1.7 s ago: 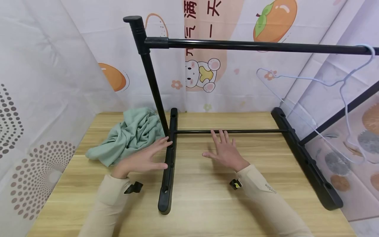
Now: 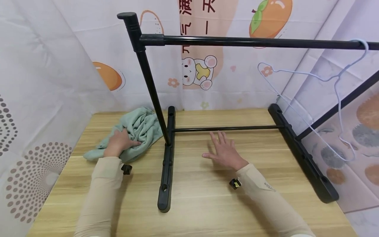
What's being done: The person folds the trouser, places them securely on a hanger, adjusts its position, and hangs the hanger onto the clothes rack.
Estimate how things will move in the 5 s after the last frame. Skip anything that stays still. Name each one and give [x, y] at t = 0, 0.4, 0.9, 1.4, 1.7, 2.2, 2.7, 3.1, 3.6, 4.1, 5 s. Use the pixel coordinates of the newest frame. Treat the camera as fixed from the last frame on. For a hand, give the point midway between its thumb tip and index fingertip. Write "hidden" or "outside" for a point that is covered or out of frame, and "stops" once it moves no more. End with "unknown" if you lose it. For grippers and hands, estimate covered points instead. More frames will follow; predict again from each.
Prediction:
light green trousers: [135, 133] [133, 134] [132, 135] [132, 136] [133, 136] [131, 136] [131, 136] [131, 136] [129, 140] [129, 144] [142, 157]
left hand: [129, 137] [127, 138] [125, 140] [124, 141] [123, 141] [124, 142] [125, 142] [122, 141] [118, 147] [117, 154] [132, 168]
right hand: [205, 144] [186, 146] [154, 160] [140, 154] [135, 149] [132, 144] [136, 146] [135, 145] [131, 150] [131, 158] [152, 176]

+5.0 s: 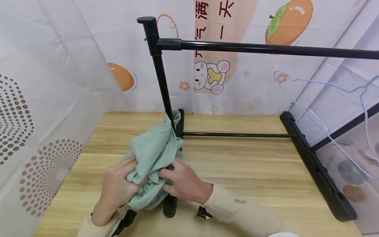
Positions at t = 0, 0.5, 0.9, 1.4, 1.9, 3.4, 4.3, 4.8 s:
light green trousers: [153, 161] [167, 162] [176, 162] [180, 166] [181, 167] [179, 169] [176, 173] [174, 172]
left hand: [141, 171] [158, 170] [170, 166] [181, 170] [172, 160] [158, 165] [137, 168] [122, 163]
right hand: [159, 180] [176, 180] [186, 178] [191, 180] [199, 162] [199, 165] [221, 172] [236, 169]

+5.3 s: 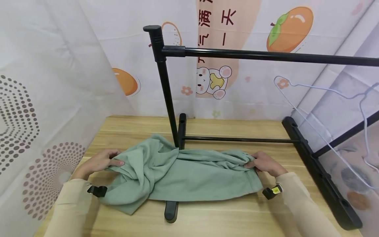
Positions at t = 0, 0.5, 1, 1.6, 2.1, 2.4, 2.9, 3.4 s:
light green trousers: [179, 176] [179, 175] [180, 176] [181, 176] [181, 178] [184, 178] [188, 175] [190, 173]
left hand: [121, 163] [119, 163] [121, 157] [152, 180] [140, 175] [118, 165] [90, 155] [95, 156]
right hand: [249, 168] [249, 167] [247, 163] [243, 168] [245, 173] [254, 168] [281, 161] [283, 155]

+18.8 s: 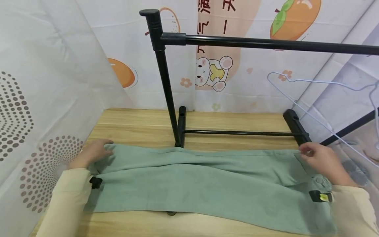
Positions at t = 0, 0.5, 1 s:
left hand: [108, 150] [118, 153] [104, 145]
right hand: [302, 155] [277, 156] [286, 145]

